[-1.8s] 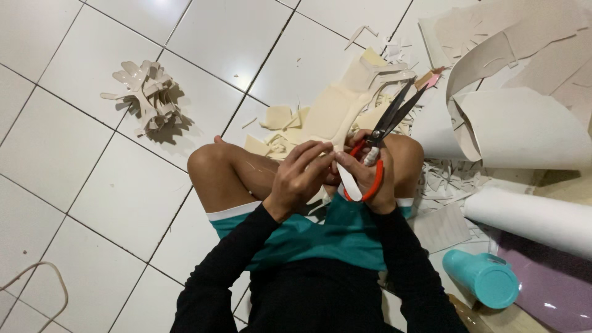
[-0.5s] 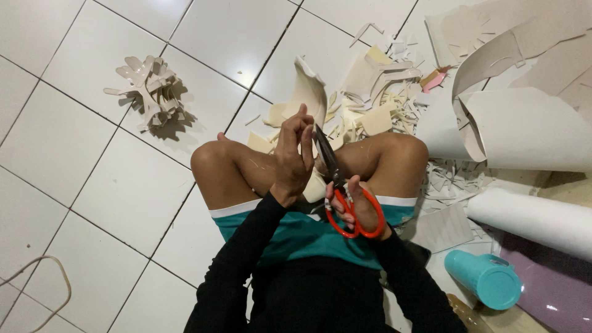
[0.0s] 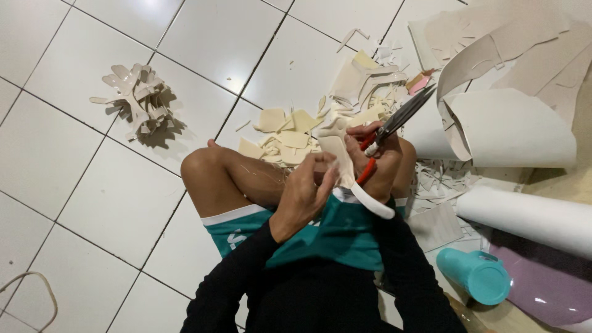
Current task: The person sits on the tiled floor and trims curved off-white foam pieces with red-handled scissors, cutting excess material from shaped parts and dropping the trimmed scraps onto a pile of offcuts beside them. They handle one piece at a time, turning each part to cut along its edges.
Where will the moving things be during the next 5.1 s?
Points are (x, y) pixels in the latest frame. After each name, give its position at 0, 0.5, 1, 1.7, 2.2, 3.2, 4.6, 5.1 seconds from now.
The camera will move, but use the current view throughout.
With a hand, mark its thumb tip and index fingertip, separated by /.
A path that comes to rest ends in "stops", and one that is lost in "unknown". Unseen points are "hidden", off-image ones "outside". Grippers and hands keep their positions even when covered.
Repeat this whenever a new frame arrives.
red-handled scissors: (379, 137) (368, 149) (365, 150) (348, 182) (348, 187) (361, 155) (334, 172) (335, 182)
off-white branched foam piece: (342, 166) (333, 153) (332, 153) (322, 169) (323, 170) (277, 125) (286, 125) (279, 120)
left hand: (336, 169)/(325, 155) (332, 143)/(334, 139) (330, 147)/(329, 143) (308, 134)/(309, 125) (314, 138)/(310, 131) (296, 133)/(300, 127) (296, 138)/(302, 138) (290, 145)/(294, 143)
right hand: (346, 137)/(363, 129) (337, 155)/(356, 140) (339, 153)/(353, 143) (352, 191)/(337, 188) (364, 194)/(338, 203) (342, 161)/(343, 152) (341, 182)/(326, 190) (339, 185)/(329, 197)

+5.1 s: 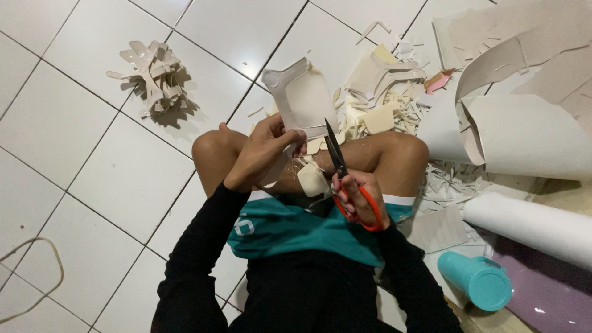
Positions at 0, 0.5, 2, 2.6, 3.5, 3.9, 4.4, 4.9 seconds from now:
off-white branched foam piece: (292, 106) (295, 101) (329, 121) (316, 129) (335, 147) (340, 146) (294, 153) (296, 154)
left hand: (301, 132)/(305, 131) (304, 126)/(307, 126) (316, 145)/(315, 110) (310, 125)/(310, 108) (315, 135)/(313, 125) (317, 138)/(316, 130) (300, 126)/(294, 124) (301, 129)/(294, 128)
right hand: (348, 177)/(336, 189) (353, 179)/(337, 190) (344, 175)/(330, 185) (337, 181)/(328, 189) (344, 175)/(327, 170) (344, 168)/(330, 178) (341, 173)/(332, 177) (342, 171)/(338, 188)

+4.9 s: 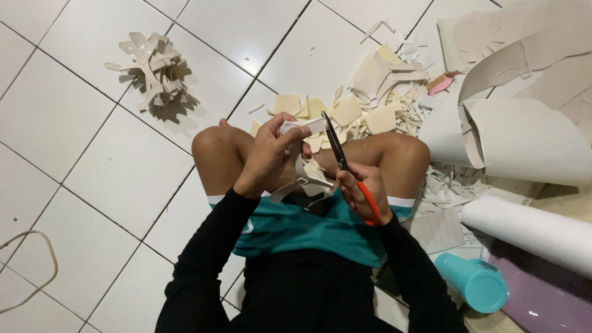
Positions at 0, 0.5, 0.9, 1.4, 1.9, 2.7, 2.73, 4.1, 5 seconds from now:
red-handled scissors: (344, 168) (388, 129) (376, 136) (350, 154) (346, 160) (345, 181) (345, 181) (302, 151) (333, 159)
off-white branched foam piece: (298, 153) (299, 140) (306, 146) (298, 153) (299, 154) (287, 134) (287, 134) (169, 71) (151, 65)
left hand: (304, 128)/(297, 126) (311, 135)/(301, 131) (317, 137)/(307, 134) (292, 119)/(286, 124) (295, 122)/(291, 125) (302, 140)/(295, 129) (302, 138)/(295, 128) (218, 103)/(218, 103) (257, 94)/(260, 88)
right hand: (344, 172)/(339, 188) (355, 134)/(369, 128) (342, 142)/(356, 135) (326, 164)/(349, 147) (327, 171)/(344, 155) (341, 190)/(346, 196) (340, 189)/(346, 196) (284, 163)/(291, 155) (322, 162)/(327, 155)

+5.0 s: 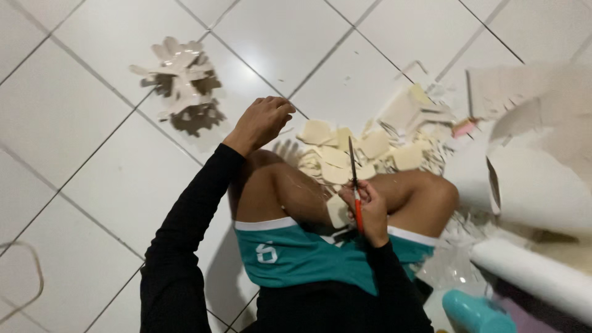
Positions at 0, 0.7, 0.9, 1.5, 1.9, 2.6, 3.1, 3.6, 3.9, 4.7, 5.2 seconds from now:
red-handled scissors: (356, 191) (416, 209) (416, 210) (388, 208) (385, 212) (439, 185) (391, 206) (387, 205) (420, 188) (412, 187) (377, 216)
off-white branched foam piece: (409, 111) (411, 111) (394, 108) (392, 182) (387, 190) (389, 181) (374, 170) (376, 181) (400, 162) (393, 171) (387, 146)
left hand: (287, 117)/(290, 111) (394, 128)/(400, 124) (389, 114)/(390, 112) (383, 152)/(380, 150) (374, 160)/(376, 156) (348, 157)/(335, 140) (349, 166)/(344, 153) (358, 176)/(352, 163) (369, 199)/(380, 193) (374, 169)/(370, 165) (367, 166)/(366, 159)
right hand: (346, 194)/(349, 186) (404, 205)/(398, 206) (406, 204)/(399, 204) (406, 216)/(366, 212) (413, 224)/(365, 221) (411, 186)/(419, 176) (371, 213)/(397, 202) (371, 210)/(393, 200) (395, 203)/(396, 187) (388, 190)/(396, 178) (404, 214)/(362, 233)

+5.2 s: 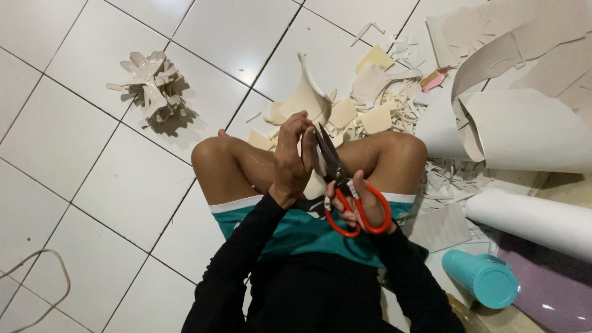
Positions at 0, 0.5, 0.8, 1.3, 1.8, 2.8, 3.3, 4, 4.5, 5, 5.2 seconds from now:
red-handled scissors: (340, 178) (337, 184) (378, 158) (358, 169) (364, 159) (359, 160) (359, 152) (334, 172) (340, 163) (339, 172) (340, 174)
off-white branched foam piece: (310, 104) (308, 106) (328, 142) (340, 153) (334, 166) (323, 143) (277, 107) (274, 115) (292, 123) (288, 105) (295, 95)
left hand: (310, 129)/(308, 123) (305, 129)/(304, 125) (320, 150)/(317, 145) (339, 141)/(334, 136) (326, 142)/(321, 133) (309, 139)/(303, 132) (293, 115)/(298, 110) (294, 121)/(300, 118) (302, 131)/(310, 138) (298, 133)/(304, 125) (295, 124)/(295, 112)
right hand: (363, 171)/(331, 196) (364, 173)/(331, 202) (347, 162)/(360, 151) (342, 151)/(354, 150) (341, 168)/(350, 153) (333, 164)/(341, 157) (341, 156)/(341, 148) (337, 182)/(325, 185) (345, 165)/(331, 177) (346, 176)/(334, 188) (345, 181)/(333, 188)

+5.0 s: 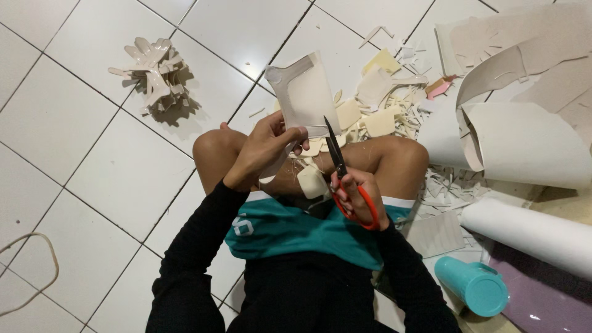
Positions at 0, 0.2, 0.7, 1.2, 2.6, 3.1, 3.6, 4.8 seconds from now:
red-handled scissors: (341, 172) (342, 174) (340, 181) (335, 181) (338, 181) (337, 164) (341, 159) (340, 175)
off-white branched foam piece: (294, 102) (302, 91) (322, 115) (321, 113) (319, 133) (334, 146) (338, 144) (288, 128)
left hand: (303, 130)/(309, 123) (301, 121)/(301, 109) (308, 138)/(302, 121) (302, 136)/(307, 109) (307, 121)/(310, 101) (315, 132)/(312, 126) (317, 133)/(316, 128) (303, 136)/(295, 117)
right hand: (348, 177)/(334, 188) (347, 181)/(333, 188) (341, 188)/(331, 193) (341, 190)/(328, 195) (338, 183)/(331, 196) (338, 176)/(325, 173) (342, 167)/(330, 172) (344, 189)/(334, 187)

